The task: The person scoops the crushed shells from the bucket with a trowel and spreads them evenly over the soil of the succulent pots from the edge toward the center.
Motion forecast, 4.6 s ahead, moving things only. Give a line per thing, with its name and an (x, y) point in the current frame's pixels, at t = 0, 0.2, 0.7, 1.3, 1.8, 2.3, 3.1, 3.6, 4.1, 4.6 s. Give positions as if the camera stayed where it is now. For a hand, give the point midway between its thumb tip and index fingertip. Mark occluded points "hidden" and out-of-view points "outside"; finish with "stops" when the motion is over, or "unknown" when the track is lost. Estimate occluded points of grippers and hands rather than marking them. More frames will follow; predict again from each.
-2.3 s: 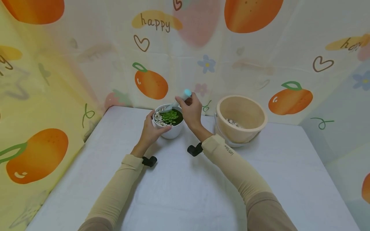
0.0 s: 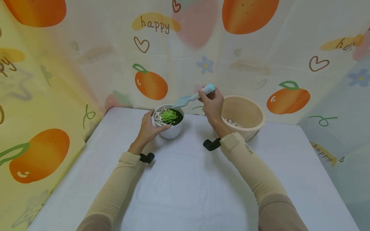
light blue trowel: (194, 97) (196, 96) (205, 94) (222, 90) (235, 90) (247, 93) (248, 103) (245, 109) (241, 113) (238, 112)
left hand: (159, 118) (158, 116) (157, 108) (163, 103) (176, 99) (188, 103) (203, 109) (211, 113) (216, 114) (218, 114)
right hand: (197, 90) (200, 89) (208, 86) (226, 82) (241, 82) (252, 84) (248, 94) (243, 102) (234, 109) (233, 107)

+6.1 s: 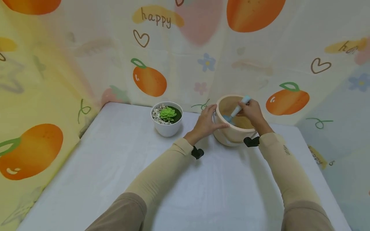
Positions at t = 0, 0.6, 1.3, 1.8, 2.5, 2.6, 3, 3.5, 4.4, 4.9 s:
light blue trowel: (237, 110) (237, 111) (240, 111) (240, 108) (235, 110) (235, 110) (236, 111) (241, 108) (250, 106) (252, 105)
right hand: (235, 104) (235, 105) (242, 102) (240, 98) (231, 104) (231, 104) (234, 103) (245, 98) (261, 96) (264, 96)

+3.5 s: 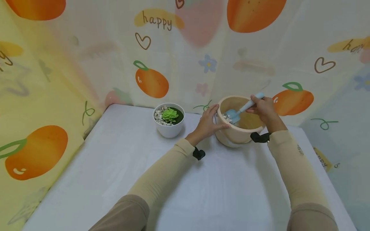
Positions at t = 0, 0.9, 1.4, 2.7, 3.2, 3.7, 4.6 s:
light blue trowel: (243, 108) (252, 106) (254, 105) (248, 103) (244, 102) (239, 101) (225, 100)
left hand: (220, 115) (220, 115) (219, 115) (212, 113) (205, 110) (196, 108) (181, 105)
right hand: (247, 98) (263, 96) (266, 96) (262, 94) (257, 94) (252, 94) (237, 93)

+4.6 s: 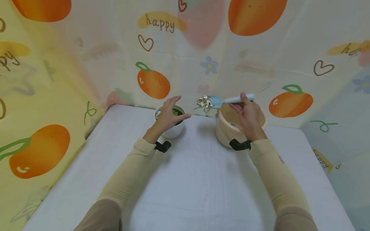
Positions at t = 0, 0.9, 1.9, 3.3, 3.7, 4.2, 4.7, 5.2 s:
light blue trowel: (225, 101) (208, 100) (193, 103) (189, 107) (187, 107) stops
left hand: (183, 106) (166, 106) (160, 112) (160, 117) stops
right hand: (238, 94) (218, 93) (203, 96) (197, 100) (195, 101) (194, 102) (193, 102) (190, 101)

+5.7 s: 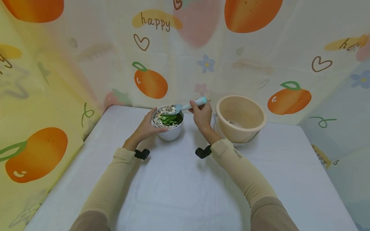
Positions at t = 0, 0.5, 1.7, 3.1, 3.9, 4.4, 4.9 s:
right hand: (189, 101) (189, 102) (186, 103) (182, 104) stops

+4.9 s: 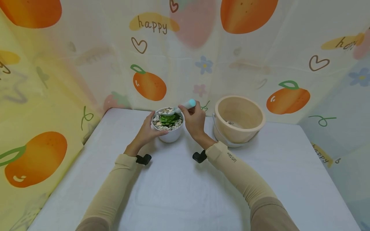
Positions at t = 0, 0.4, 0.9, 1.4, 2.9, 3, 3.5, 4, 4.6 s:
right hand: (179, 105) (179, 105) (183, 101) (183, 100) (184, 96) (184, 97) (182, 97) (181, 99) (178, 100)

